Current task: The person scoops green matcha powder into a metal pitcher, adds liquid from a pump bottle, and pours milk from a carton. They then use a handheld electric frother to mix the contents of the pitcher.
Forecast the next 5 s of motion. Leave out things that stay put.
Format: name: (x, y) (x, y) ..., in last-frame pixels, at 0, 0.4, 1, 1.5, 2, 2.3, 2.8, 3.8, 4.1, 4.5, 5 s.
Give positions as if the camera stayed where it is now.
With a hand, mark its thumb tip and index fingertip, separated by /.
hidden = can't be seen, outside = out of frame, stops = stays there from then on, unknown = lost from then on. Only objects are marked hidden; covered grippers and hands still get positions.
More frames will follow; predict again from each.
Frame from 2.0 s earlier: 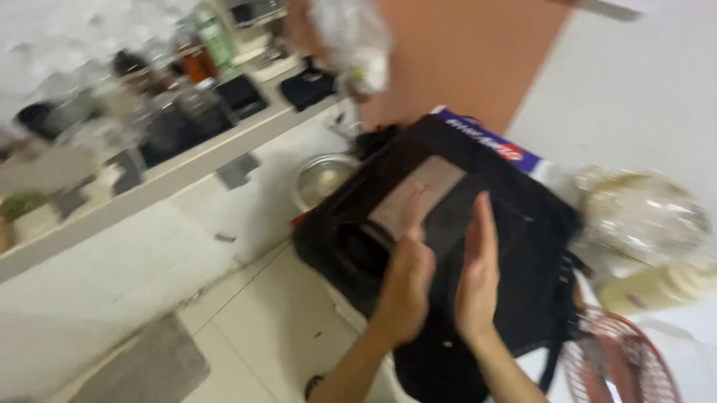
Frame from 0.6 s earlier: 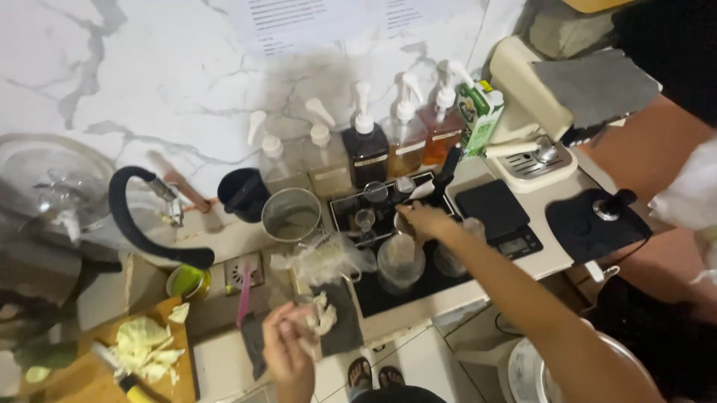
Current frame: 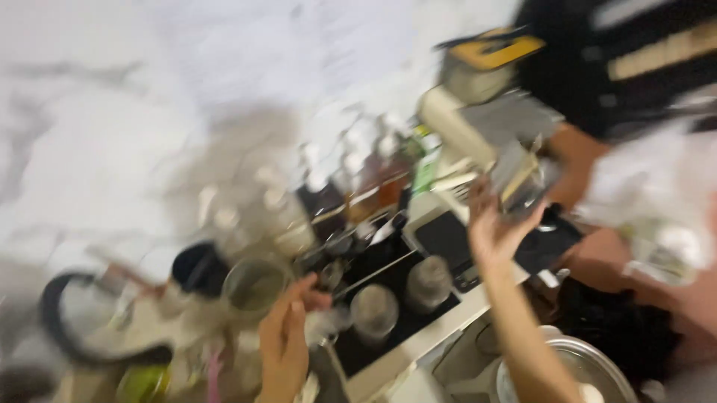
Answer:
small steel milk pitcher: (518, 179) (592, 329) (312, 287) outside outside outside outside (334, 291) (340, 279) (331, 266) (313, 281)
left hand: (297, 303)/(311, 280) (479, 344)/(491, 343) (258, 337)/(270, 365) outside outside outside outside (279, 274)/(301, 293) (287, 274)/(301, 290) (293, 281)/(291, 295) (258, 271)/(268, 296)
right hand: (535, 208)/(481, 179) (656, 309)/(601, 258) (429, 289)/(403, 259) outside outside outside (263, 387)/(256, 385) (458, 234)/(463, 237) (449, 226)/(455, 229) (433, 226)/(439, 228) (394, 320)/(412, 248)

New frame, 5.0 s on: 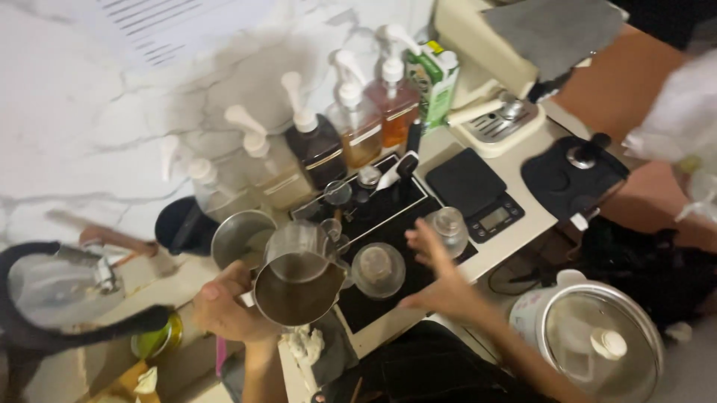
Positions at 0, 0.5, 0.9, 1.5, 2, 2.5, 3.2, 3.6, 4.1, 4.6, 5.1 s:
small steel milk pitcher: (298, 276) (341, 330) (377, 309) (361, 268) (365, 269) (424, 262) stops
clear plastic cocktail shaker: (378, 270) (382, 254) (382, 215) (429, 217) stops
glass jar of matcha powder: hidden hidden hidden hidden hidden hidden hidden hidden outside hidden (585, 285)
left hand: (217, 281)/(243, 300) (274, 315)/(305, 316) (341, 301)/(349, 325) (355, 288)/(367, 300) (359, 295)/(364, 301) (362, 304)/(366, 307) (693, 35)/outside outside outside unknown
right hand: (402, 307)/(420, 223) (373, 284)/(398, 230) (367, 239)/(409, 200) (388, 295)/(397, 265) (392, 297)/(393, 281) (414, 295)/(420, 307) (668, 43)/(701, 0) outside outside outside (539, 313)/(535, 222)

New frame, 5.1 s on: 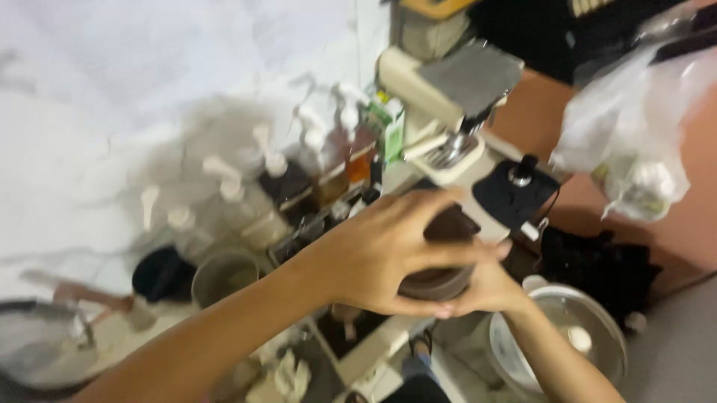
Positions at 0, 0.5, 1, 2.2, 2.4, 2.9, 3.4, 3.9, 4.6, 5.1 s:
glass jar of matcha powder: (439, 280) (384, 367) (419, 350) (442, 302) (417, 305) (347, 308) (327, 310) (327, 309) (319, 308) (318, 307)
brown jar lid: (439, 252) (360, 357) (403, 340) (379, 280) stops
small orange measuring spoon: hidden hidden hidden (436, 300) (412, 304) (345, 309) (344, 307) (343, 299) (349, 308) (345, 313)
left hand: (451, 315)/(490, 260) (391, 381)/(410, 344) (399, 365)/(443, 299) (391, 314)/(408, 315) (424, 357)/(387, 286) (375, 327)/(329, 285) (354, 321)/(309, 287) (354, 320)/(307, 286) (350, 317)/(302, 285) (351, 317)/(299, 286)
right hand: (438, 309)/(433, 227) (389, 372)/(377, 322) (408, 351)/(421, 288) (427, 341)/(452, 290) (407, 345)/(424, 293) (366, 331)/(366, 301) (360, 303)/(358, 295) (361, 306)/(360, 302) (372, 300)/(373, 297) (367, 306)/(366, 303)

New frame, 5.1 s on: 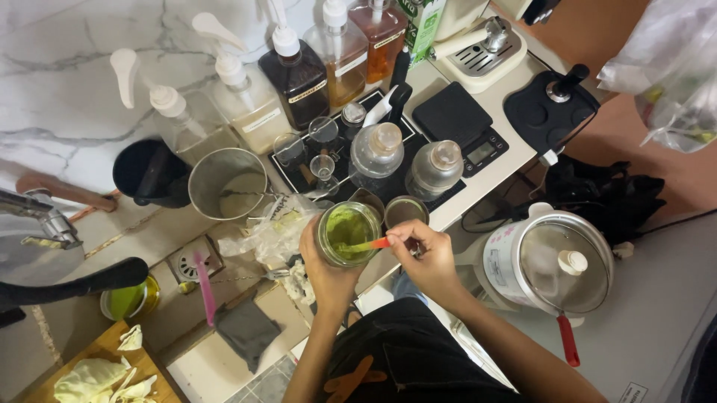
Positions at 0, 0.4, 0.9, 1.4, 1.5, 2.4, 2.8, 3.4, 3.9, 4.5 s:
glass jar of matcha powder: (348, 234) (348, 234) (350, 235) (348, 233) (347, 234) (345, 245) (343, 244) (333, 256) stops
small orange measuring spoon: (367, 245) (366, 245) (368, 239) (367, 236) (365, 239) (372, 234) (392, 199) (384, 205) (381, 212) (388, 208)
left hand: (373, 250)/(316, 216) (371, 251)/(319, 215) (371, 252)/(319, 216) (369, 254)/(318, 217) (369, 253)/(319, 217) (371, 260)/(322, 224) (368, 259)/(318, 226) (367, 270)/(302, 242) stops
right hand: (391, 238)/(390, 236) (393, 237)/(391, 233) (397, 230)/(397, 228) (397, 229)/(396, 225) (393, 233)/(392, 230) (404, 224)/(402, 223) (429, 193)/(425, 193) (404, 205)/(404, 201) (400, 227)/(398, 220) (414, 220)/(416, 217)

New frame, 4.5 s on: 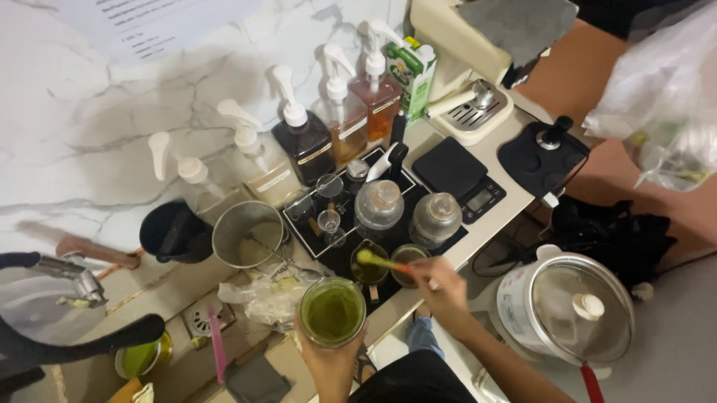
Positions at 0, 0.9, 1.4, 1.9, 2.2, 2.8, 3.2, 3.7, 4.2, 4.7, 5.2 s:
glass jar of matcha powder: (333, 312) (334, 322) (333, 323) (436, 263) (576, 207) (689, 28) outside outside outside outside outside
brown jar lid: (408, 263) (393, 278) (394, 271) (529, 255) (620, 183) outside outside outside outside outside outside
small orange measuring spoon: (385, 263) (348, 328) (348, 330) (453, 277) hidden hidden hidden hidden hidden hidden hidden
left hand: (366, 324)/(304, 299) (368, 337)/(307, 307) (369, 339)/(304, 305) (474, 299)/(429, 241) (629, 232)/(578, 160) outside outside outside outside outside outside
right hand: (412, 274)/(412, 271) (394, 281)/(391, 258) (400, 276)/(375, 253) (535, 311)/(563, 217) (613, 233)/(643, 169) (683, 45)/outside outside outside outside outside outside

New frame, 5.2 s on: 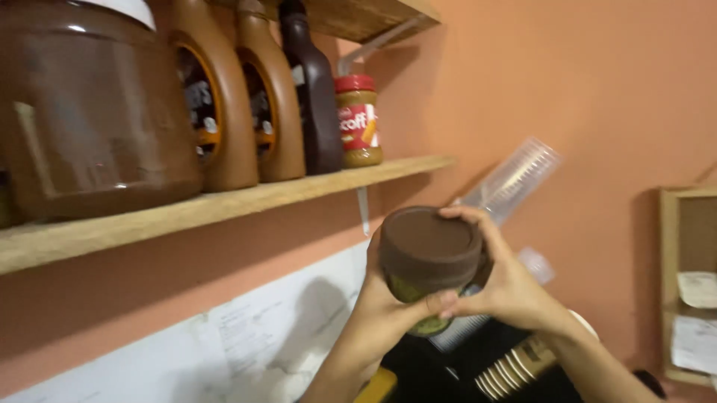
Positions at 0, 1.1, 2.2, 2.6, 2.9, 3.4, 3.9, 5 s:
right hand: (439, 315)/(445, 213) (427, 208)/(431, 190) outside outside outside outside outside outside

